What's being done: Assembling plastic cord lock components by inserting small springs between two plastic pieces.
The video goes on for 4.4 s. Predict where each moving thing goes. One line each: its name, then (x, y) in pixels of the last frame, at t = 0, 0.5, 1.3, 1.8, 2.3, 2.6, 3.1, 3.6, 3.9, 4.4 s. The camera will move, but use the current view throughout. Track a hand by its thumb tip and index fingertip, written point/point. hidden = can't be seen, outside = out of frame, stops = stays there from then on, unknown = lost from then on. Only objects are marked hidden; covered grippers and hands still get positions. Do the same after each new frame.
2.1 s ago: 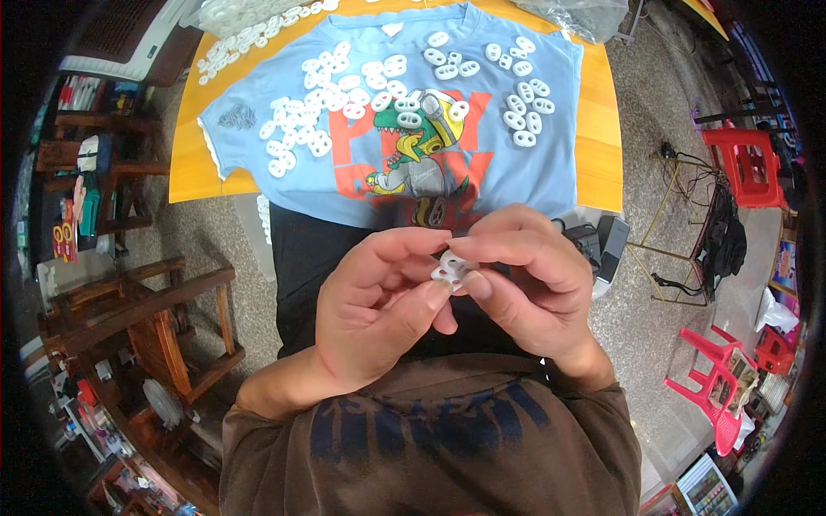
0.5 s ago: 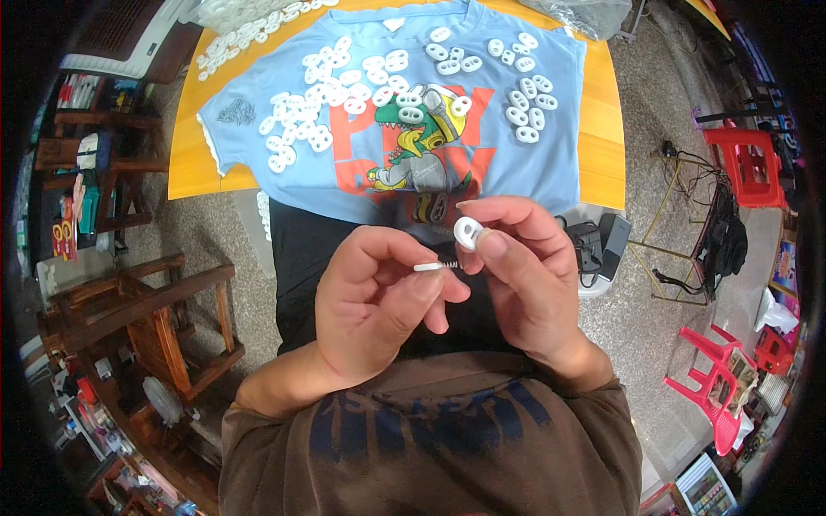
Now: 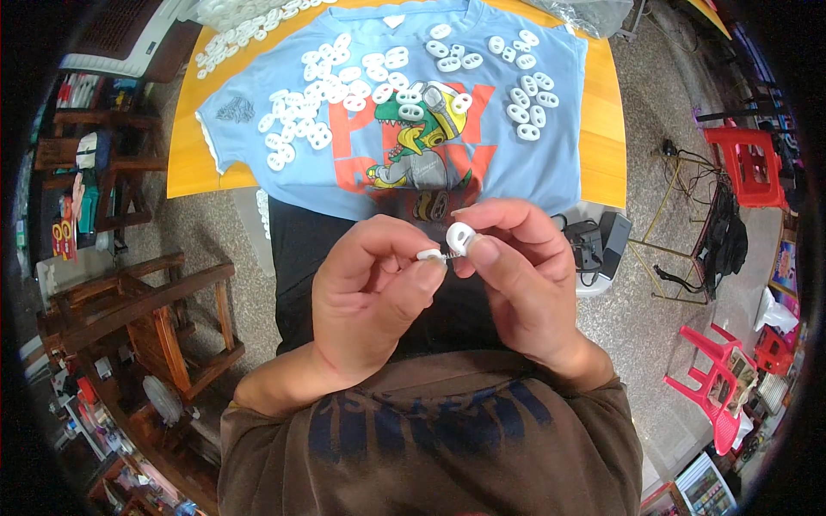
white cord lock insert: (429, 255) (423, 252) (440, 264) (448, 273) (453, 276) (457, 283) (461, 291) (453, 291) (435, 290) (252, 247)
white oval cord lock housing: (461, 237) (458, 242) (453, 250) (454, 258) (462, 261) (462, 267) (466, 280) (456, 283) (436, 282) (252, 247)
left hand: (432, 273)/(424, 251) (428, 268)/(416, 246) (434, 281)/(432, 228) (438, 295)/(443, 220) (437, 296)/(448, 227) (441, 299)/(441, 228) (447, 313)/(449, 253) (446, 310)/(453, 262) (425, 297)/(431, 253) (244, 256)/(243, 240)
right hand: (482, 246)/(465, 214) (471, 254)/(465, 216) (465, 264)/(458, 230) (469, 272)/(464, 246) (456, 295)/(461, 244) (452, 310)/(458, 240) (471, 308)/(460, 250) (472, 308)/(454, 257) (434, 320)/(427, 264) (402, 244)/(386, 197)

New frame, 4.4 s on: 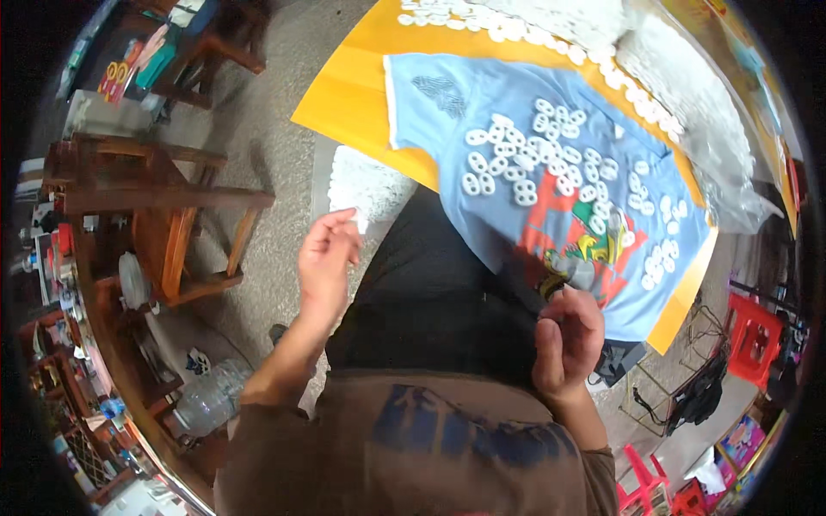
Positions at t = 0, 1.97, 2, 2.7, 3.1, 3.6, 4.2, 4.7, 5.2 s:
white cord lock insert: hidden hidden hidden (640, 200) (556, 143) (432, 90) (418, 77) (419, 77) (407, 71)
left hand: (348, 229)/(352, 211) (641, 195)/(644, 190) (640, 192)/(644, 188) (643, 265)/(645, 245) (563, 235)/(582, 208) (428, 116)/(431, 95) (407, 100)/(413, 80) (409, 97)/(412, 81) (400, 92)/(402, 77)
right hand: (544, 323)/(562, 289) (611, 284)/(630, 260) (611, 282)/(629, 258) (655, 292)/(652, 270) (592, 243)/(592, 231) (502, 139)/(480, 102) (511, 132)/(495, 105) (487, 107)/(490, 92) (531, 140)/(533, 123)

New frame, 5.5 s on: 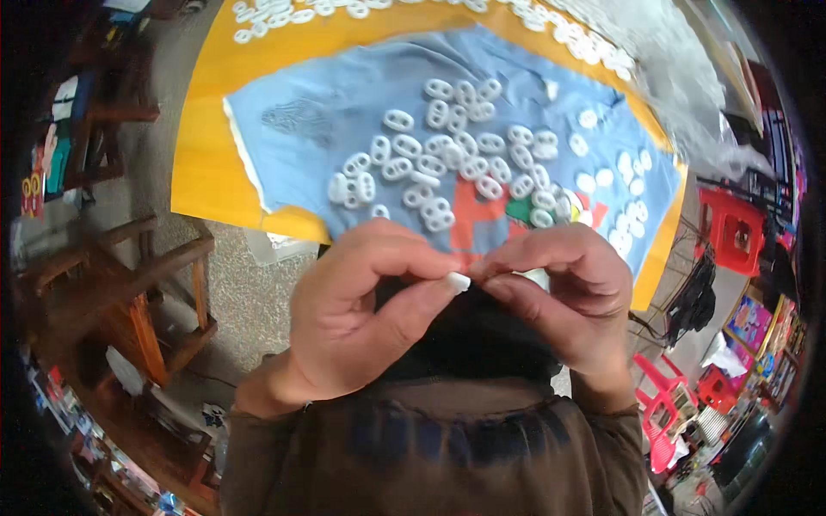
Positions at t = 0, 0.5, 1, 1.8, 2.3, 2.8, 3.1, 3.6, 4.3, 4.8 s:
white cord lock insert: (458, 281) (522, 360) (523, 371) (518, 355) (508, 344) (513, 328) (500, 313) (481, 282) (495, 286) (545, 295)
small metal spring: hidden (527, 369) (529, 384) (528, 365) (529, 349) (529, 332) (517, 315) (496, 285) (513, 292) (559, 303)
white oval cord lock housing: (586, 183) (586, 183) (586, 183) (586, 183) (586, 183) (586, 183) (586, 183) (586, 183) (601, 220) (588, 290)
left hand: (439, 294)/(443, 266) (508, 371)/(516, 349) (506, 376)/(520, 366) (507, 362)/(511, 349) (502, 350)/(505, 338) (505, 335)/(508, 319) (492, 321)/(494, 309) (477, 288)/(472, 273) (490, 294)/(484, 276) (534, 300)/(539, 281)
right hand: (500, 286)/(507, 262) (536, 369)/(557, 348) (531, 385)/(552, 380) (530, 369)/(552, 364) (523, 355)/(537, 351) (529, 351)/(547, 326) (522, 329)/(527, 322) (588, 233)/(601, 212) (592, 231)/(607, 221) (585, 299)/(586, 270)

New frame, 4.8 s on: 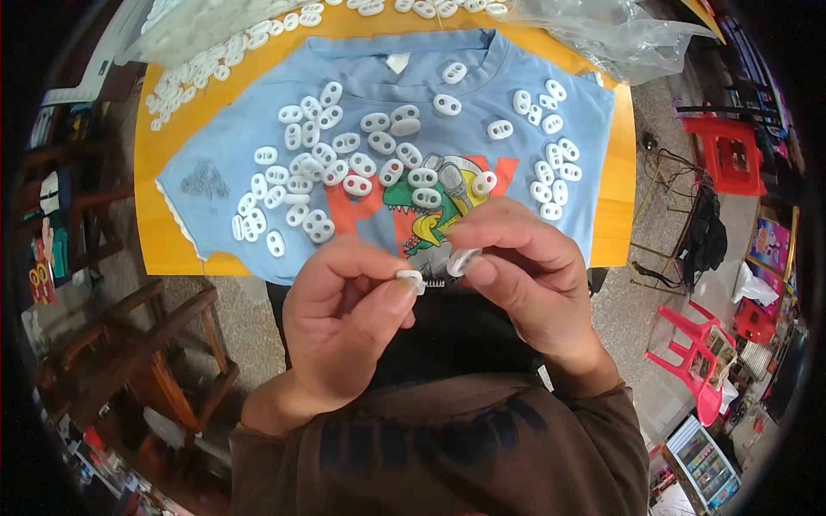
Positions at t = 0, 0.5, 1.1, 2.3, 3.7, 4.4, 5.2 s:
white cord lock insert: (410, 279) (420, 277) (421, 271) (427, 276) (449, 316) (445, 294) (445, 305)
white oval cord lock housing: (462, 261) (460, 274) (459, 270) (445, 272) (451, 301) (446, 284) (446, 295)
left hand: (401, 286)/(395, 265) (412, 282)/(403, 261) (415, 280)/(406, 264) (419, 290)/(414, 255) (429, 337)/(428, 280) (430, 314)/(424, 275) (433, 322)/(424, 289)
right hand: (472, 272)/(454, 238) (471, 283)/(459, 250) (471, 278)/(459, 253) (460, 282)/(454, 255) (452, 335)/(436, 280) (454, 313)/(430, 267) (456, 323)/(429, 271)

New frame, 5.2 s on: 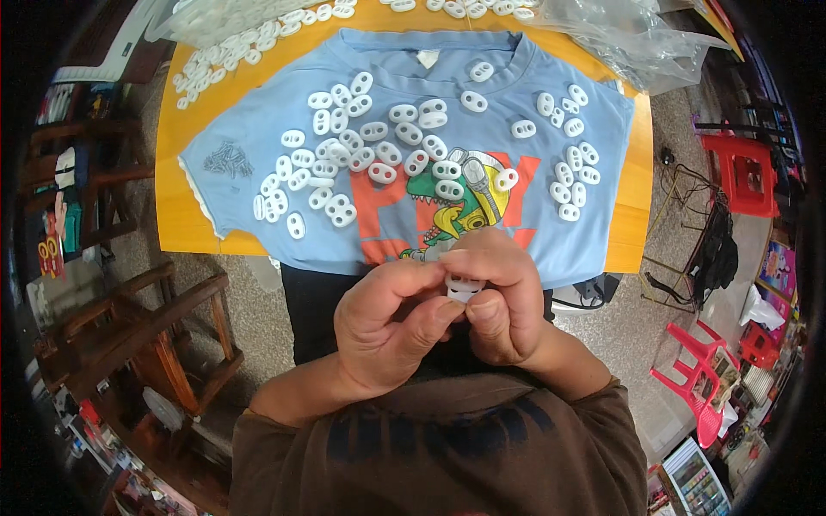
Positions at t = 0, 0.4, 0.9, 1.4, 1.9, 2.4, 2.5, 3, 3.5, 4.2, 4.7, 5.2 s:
white cord lock insert: (462, 293) (452, 286) (450, 286) (447, 291) (281, 295) hidden hidden hidden hidden hidden hidden hidden
white oval cord lock housing: (465, 283) (453, 278) (451, 277) (450, 282) (281, 295) hidden hidden hidden hidden hidden hidden hidden
small white plastic piece: hidden hidden hidden hidden hidden hidden hidden hidden hidden (441, 175) (232, 209) (211, 181)
left hand: (449, 311)/(442, 277) (445, 302)/(438, 276) (438, 308)/(429, 271) (433, 306)/(426, 273) (269, 299)/(264, 285) (230, 293)/(213, 281) (279, 267)/(265, 256) (409, 230)/(442, 189) (410, 210)/(445, 173) (408, 204)/(429, 166) (233, 221)/(215, 203) (213, 192)/(201, 174)
right hand: (473, 310)/(450, 257) (469, 296)/(443, 256) (462, 302)/(436, 255) (452, 308)/(436, 259) (443, 301)/(437, 253) (451, 300)/(424, 282) (466, 294)/(446, 273) (485, 278)/(483, 252) (472, 279)/(469, 253) (469, 273)/(458, 249) (439, 240)/(401, 207) (280, 159)/(241, 155)

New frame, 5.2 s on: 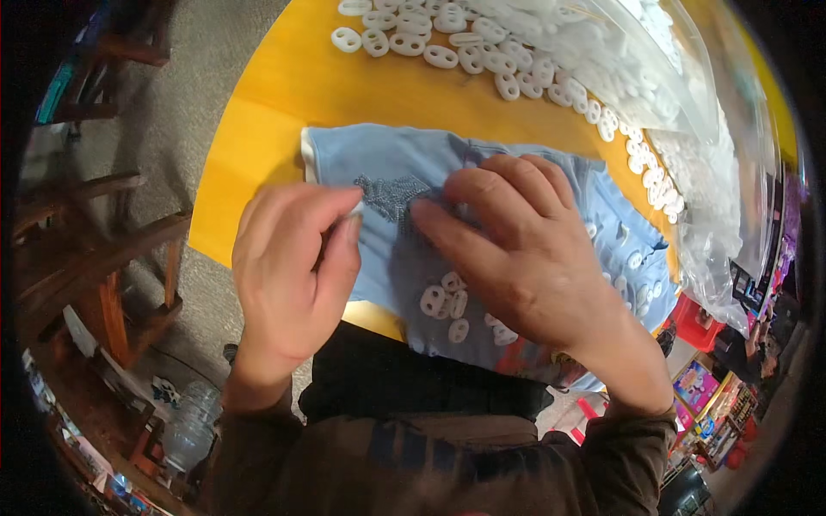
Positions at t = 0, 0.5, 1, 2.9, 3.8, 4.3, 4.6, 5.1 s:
white cord lock insert: (654, 316) (654, 316) (654, 316) (654, 316) (658, 312) (645, 342) (603, 399) (601, 404)
left hand: (343, 220)/(347, 193) (343, 222)/(347, 192) (374, 209)/(372, 190) (599, 355)/(617, 342) (636, 302)/(649, 298) (618, 333)/(636, 330) (571, 399)/(589, 385) (576, 404)/(584, 383)
right hand: (475, 246)/(436, 214) (489, 228)/(480, 204) (495, 206)/(477, 184) (559, 396)/(573, 396) (555, 402)/(569, 393) (561, 401)/(575, 397) (576, 392)/(592, 390) (579, 403)/(594, 397)

